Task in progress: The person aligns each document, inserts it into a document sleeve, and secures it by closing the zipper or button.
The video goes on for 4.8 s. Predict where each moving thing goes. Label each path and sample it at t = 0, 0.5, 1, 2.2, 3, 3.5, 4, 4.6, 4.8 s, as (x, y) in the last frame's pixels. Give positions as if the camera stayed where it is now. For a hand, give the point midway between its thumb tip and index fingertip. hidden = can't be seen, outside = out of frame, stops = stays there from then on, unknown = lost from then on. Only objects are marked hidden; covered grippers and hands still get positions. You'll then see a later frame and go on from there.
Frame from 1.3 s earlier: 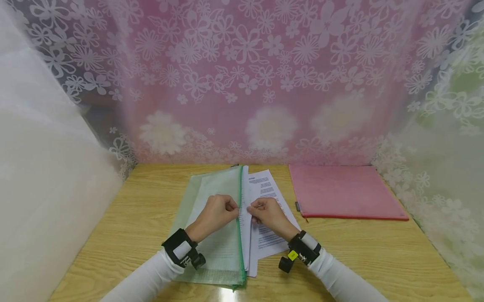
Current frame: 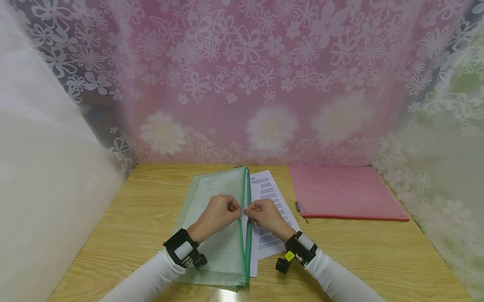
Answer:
translucent green zipper sleeve: (216, 221) (216, 222) (217, 222) (216, 222) (216, 222) (215, 221) (214, 216) (212, 209) (211, 207)
white printed document: (216, 218) (216, 219) (217, 219) (216, 219) (214, 218) (214, 217) (214, 214) (213, 207) (212, 205)
left hand: (244, 211) (244, 211) (244, 211) (244, 211) (243, 210) (241, 207) (238, 200) (232, 187) (230, 185)
right hand: (248, 212) (247, 213) (249, 213) (246, 213) (245, 212) (248, 221) (252, 238) (259, 239) (264, 233)

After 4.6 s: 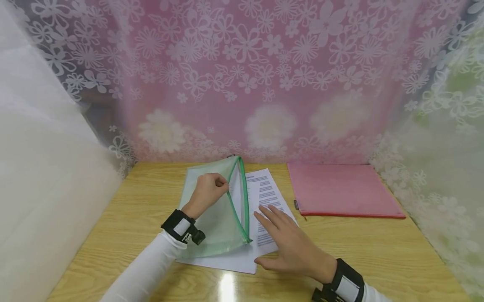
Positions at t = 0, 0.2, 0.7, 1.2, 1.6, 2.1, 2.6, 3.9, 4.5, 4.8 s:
left hand: (231, 185) (229, 183) (229, 182) (228, 182) (228, 183) (229, 183) (234, 188) (241, 238) (242, 243) (239, 243)
right hand: (258, 236) (263, 230) (259, 226) (247, 236) (249, 237) (249, 238) (248, 241) (244, 239) (243, 241) (241, 242)

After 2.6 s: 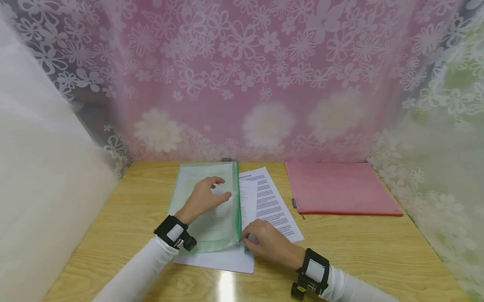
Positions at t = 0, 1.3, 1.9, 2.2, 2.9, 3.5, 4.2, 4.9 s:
translucent green zipper sleeve: (205, 204) (205, 203) (205, 204) (205, 204) (204, 206) (207, 207) (218, 204) (220, 204)
white printed document: (204, 200) (203, 200) (203, 200) (203, 200) (203, 203) (206, 203) (217, 201) (220, 201)
left hand: (232, 187) (239, 238) (239, 244) (237, 243) (237, 247) (237, 248) (237, 252) (237, 257)
right hand: (246, 241) (241, 239) (240, 241) (239, 242) (240, 241) (247, 230) (257, 216) (262, 209)

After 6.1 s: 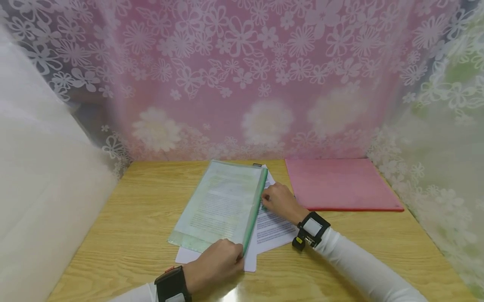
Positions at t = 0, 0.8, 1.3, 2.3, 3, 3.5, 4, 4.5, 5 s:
right hand: (266, 199) (267, 195) (267, 194) (268, 190) (268, 188) (267, 186) (269, 183) stops

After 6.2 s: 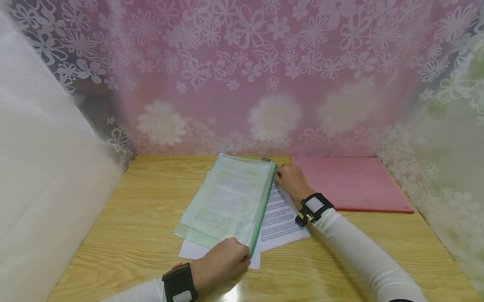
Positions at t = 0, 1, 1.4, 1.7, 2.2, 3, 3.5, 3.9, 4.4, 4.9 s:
right hand: (279, 175) (280, 173) (280, 172) (281, 171) (283, 170) (282, 167) (282, 169) (282, 169) (281, 180) (274, 215)

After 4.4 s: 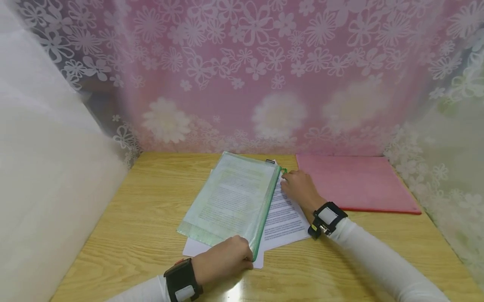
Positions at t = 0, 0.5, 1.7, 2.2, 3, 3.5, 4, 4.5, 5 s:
translucent green zipper sleeve: (232, 200) (232, 201) (232, 204) (232, 204) (232, 205) (232, 204) (220, 203) (196, 195) (170, 196)
white printed document: (232, 197) (232, 197) (232, 200) (232, 200) (232, 201) (232, 200) (220, 199) (196, 192) (170, 193)
left hand: (255, 267) (256, 267) (201, 212) (194, 201) (197, 210) (197, 214) (184, 215) (161, 214) (132, 218)
right hand: (285, 179) (277, 214) (293, 224) (277, 223) (264, 236) (265, 235) (254, 230) (228, 216) (202, 217)

